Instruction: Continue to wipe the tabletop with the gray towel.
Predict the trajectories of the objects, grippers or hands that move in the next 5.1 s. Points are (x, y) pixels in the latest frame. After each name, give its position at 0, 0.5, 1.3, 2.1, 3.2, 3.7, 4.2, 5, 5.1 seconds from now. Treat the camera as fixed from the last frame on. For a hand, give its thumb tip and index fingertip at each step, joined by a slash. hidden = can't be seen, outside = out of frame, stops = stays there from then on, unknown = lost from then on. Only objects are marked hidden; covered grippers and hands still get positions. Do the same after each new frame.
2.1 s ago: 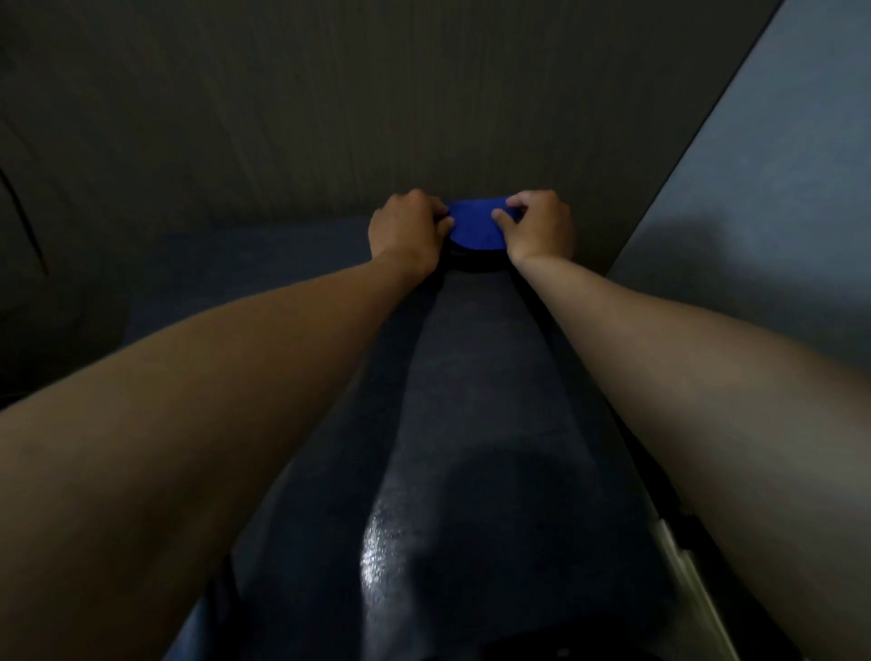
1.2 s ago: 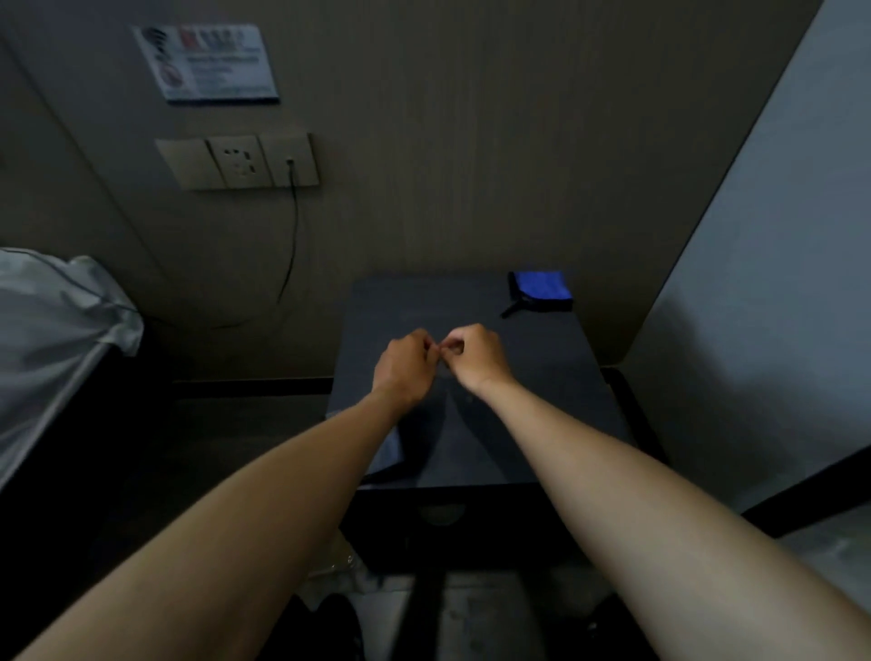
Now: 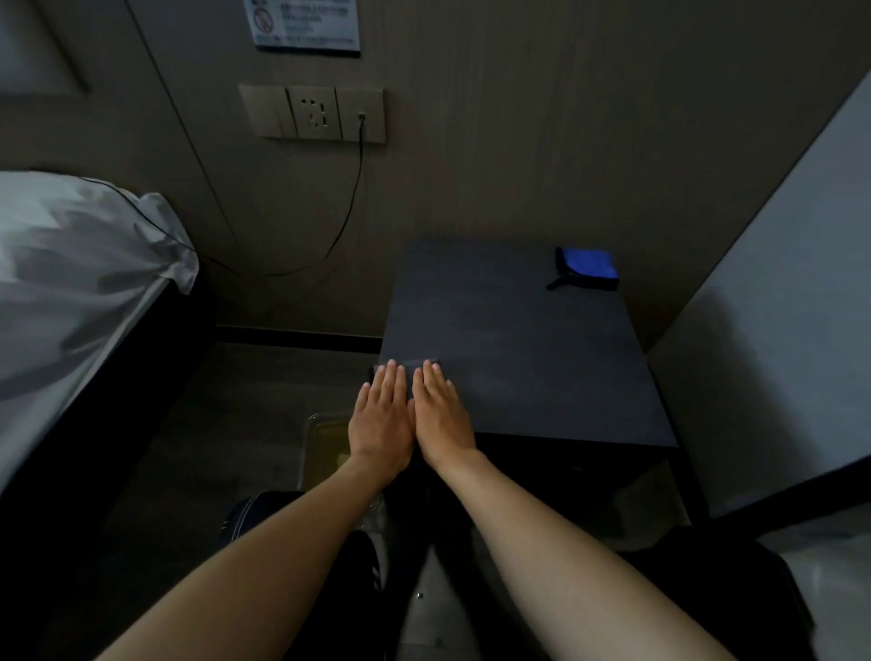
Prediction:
two-sided gray and blue towel: (410, 388) (524, 395) (634, 395) (610, 340) (411, 334) (414, 303) (456, 290) (594, 309) (599, 308)
left hand: (415, 404)/(401, 363) (528, 406)/(514, 367) (638, 403)/(623, 364) (611, 348)/(603, 316) (411, 341)/(399, 316) (417, 311)/(403, 289) (460, 296)/(447, 272) (597, 316)/(583, 289) (603, 316)/(589, 289)
right hand: (418, 400)/(425, 360) (533, 407)/(545, 372) (644, 406)/(655, 375) (617, 346)/(629, 323) (418, 339)/(427, 313) (420, 308)/(429, 286) (464, 292)/(471, 273) (603, 317)/(609, 295) (609, 316)/(615, 295)

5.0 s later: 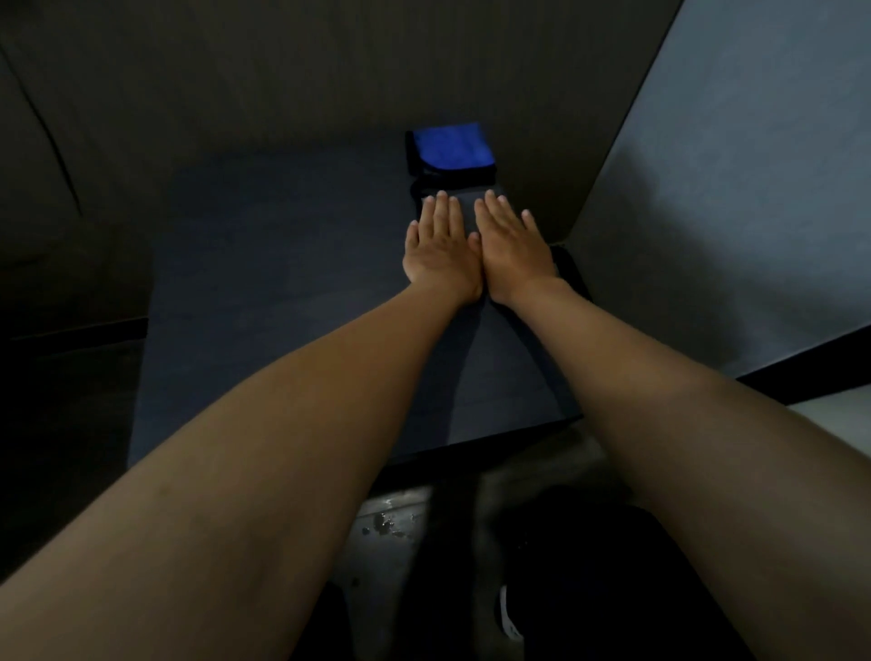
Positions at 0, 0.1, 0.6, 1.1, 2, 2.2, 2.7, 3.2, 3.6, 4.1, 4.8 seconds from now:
two-sided gray and blue towel: (468, 219) (475, 216) (474, 214) (375, 235) (363, 168) (353, 158) (231, 175) (185, 194) (170, 284) (157, 415) (230, 444)
left hand: (469, 234)/(445, 195) (477, 231)/(454, 193) (472, 229)/(453, 191) (376, 255)/(354, 210) (360, 209)/(342, 145) (349, 182)/(332, 134) (231, 199)/(206, 154) (183, 204)/(161, 175) (165, 300)/(144, 264) (155, 440)/(129, 390) (228, 469)/(196, 416)
right hand: (478, 232)/(484, 194) (486, 229)/(493, 192) (477, 227)/(488, 188) (380, 246)/(391, 206) (370, 201)/(374, 146) (364, 182)/(367, 132) (237, 182)/(246, 145) (186, 198)/(200, 164) (173, 294)/(188, 249) (164, 433)/(182, 373) (236, 459)/(251, 397)

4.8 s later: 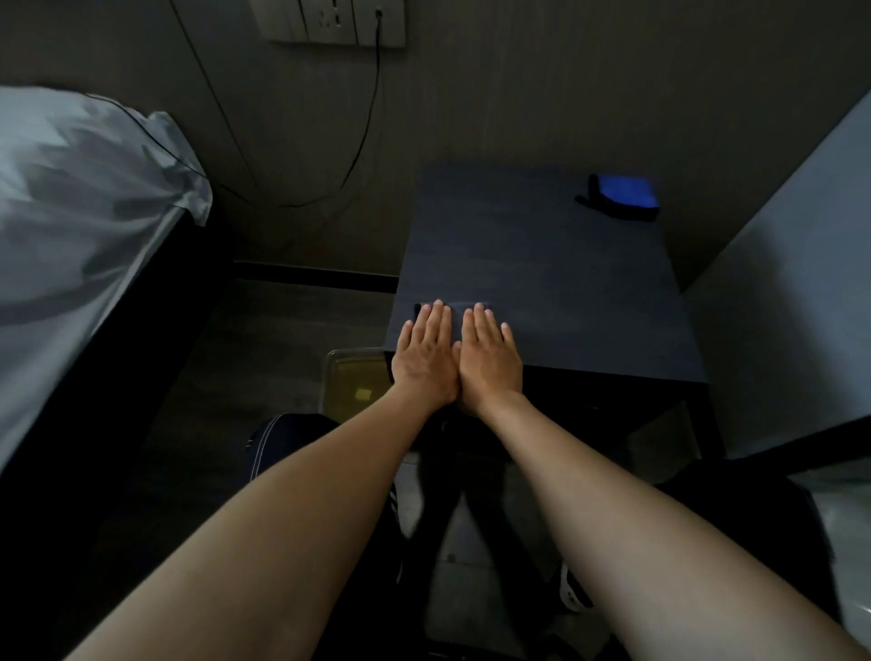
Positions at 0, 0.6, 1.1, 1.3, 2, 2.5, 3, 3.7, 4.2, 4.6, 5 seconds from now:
two-sided gray and blue towel: (457, 328) (482, 305) (484, 234) (485, 208) (525, 181) (540, 217) (547, 287) (612, 343) (660, 320) (644, 265) (622, 232)
left hand: (456, 341)/(442, 306) (479, 316)/(469, 280) (481, 243)/(472, 213) (482, 217)/(473, 191) (524, 186)/(513, 165) (538, 223)/(527, 200) (543, 294)/(533, 263) (612, 355)/(597, 314) (661, 331)/(646, 293) (640, 273)/(629, 243) (619, 239)/(609, 213)
right hand: (461, 338)/(475, 305) (487, 314)/(501, 284) (489, 241)/(501, 216) (487, 212)/(500, 192) (529, 186)/(538, 167) (543, 226)/(556, 204) (553, 297)/(567, 270) (618, 358)/(634, 323) (666, 331)/(680, 301) (647, 273)/(662, 248) (624, 241)/(637, 217)

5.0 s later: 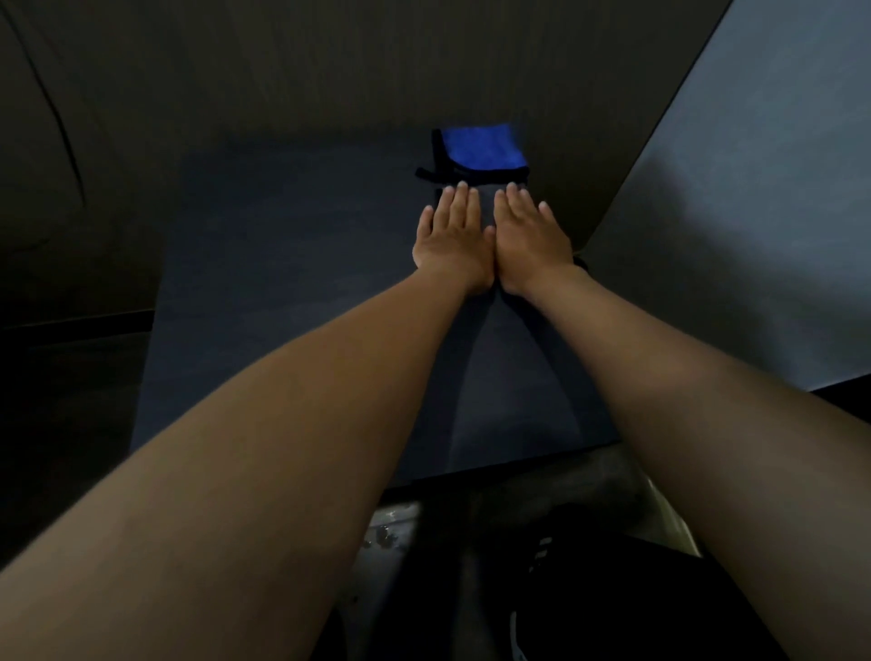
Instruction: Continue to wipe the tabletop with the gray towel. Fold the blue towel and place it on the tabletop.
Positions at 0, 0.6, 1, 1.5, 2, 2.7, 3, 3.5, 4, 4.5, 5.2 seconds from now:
two-sided gray and blue towel: (487, 213) (470, 251) (468, 337) (448, 429) (425, 463) (360, 462) (349, 495) (379, 470) (413, 466) (430, 427) (417, 436)
left hand: (485, 226)/(466, 187) (466, 265)/(446, 222) (466, 355)/(442, 301) (459, 477)/(427, 387) (393, 507)/(413, 428) (333, 445)/(291, 512) (312, 381)/(280, 434) (290, 506)/(292, 385) (360, 546)/(369, 474) (294, 435)/(323, 418) (257, 484)/(249, 399)
right hand: (492, 227)/(505, 186) (476, 266)/(490, 222) (476, 356)/(490, 303) (445, 473)/(465, 373) (435, 519)/(442, 404) (331, 499)/(359, 414) (362, 443)/(366, 445) (388, 333)/(373, 343) (418, 301)/(383, 357) (505, 280)/(461, 311) (500, 362)/(518, 295)

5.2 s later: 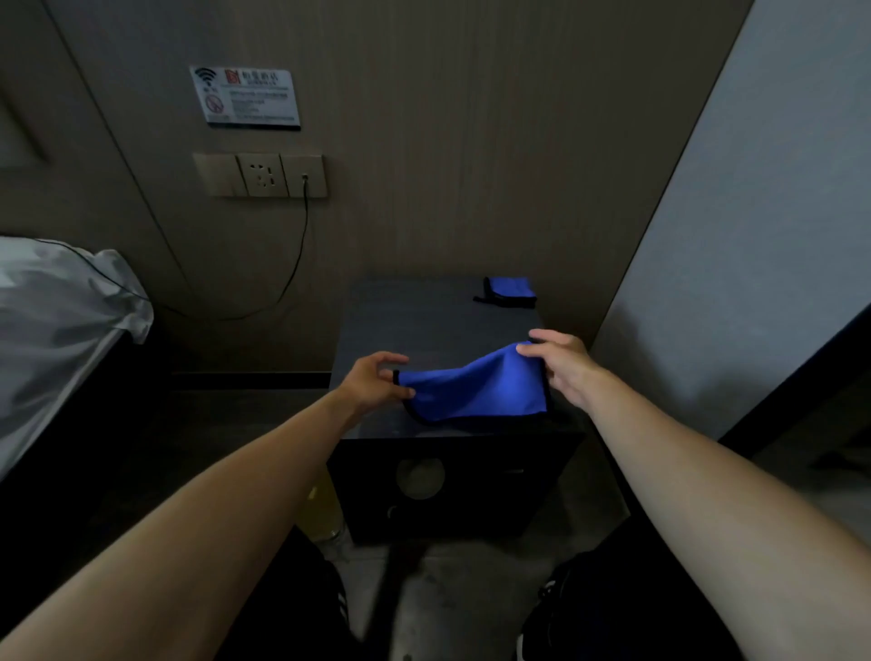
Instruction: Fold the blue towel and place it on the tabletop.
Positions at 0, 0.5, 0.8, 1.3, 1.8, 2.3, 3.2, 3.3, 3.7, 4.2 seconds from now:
two-sided gray and blue towel: (478, 388) (460, 380) (450, 378) (450, 388) (455, 384) (448, 373) (471, 360) (474, 361) (499, 352) (511, 337)
left hand: (409, 400)/(406, 369) (408, 341)/(412, 347) (449, 322)/(449, 329) (435, 315)/(426, 318) (404, 335)/(413, 387) (435, 358)/(431, 344) (442, 343)/(436, 347) (445, 346)/(437, 351) (475, 355)/(466, 351) (492, 332)/(485, 319)
right hand: (515, 353)/(523, 336) (515, 373)/(517, 380) (485, 392)/(479, 352) (443, 376)/(449, 371) (454, 335)/(458, 337) (474, 359)/(478, 347) (495, 328)/(492, 333) (499, 327)/(497, 329) (521, 337)/(524, 325) (529, 327)/(534, 319)

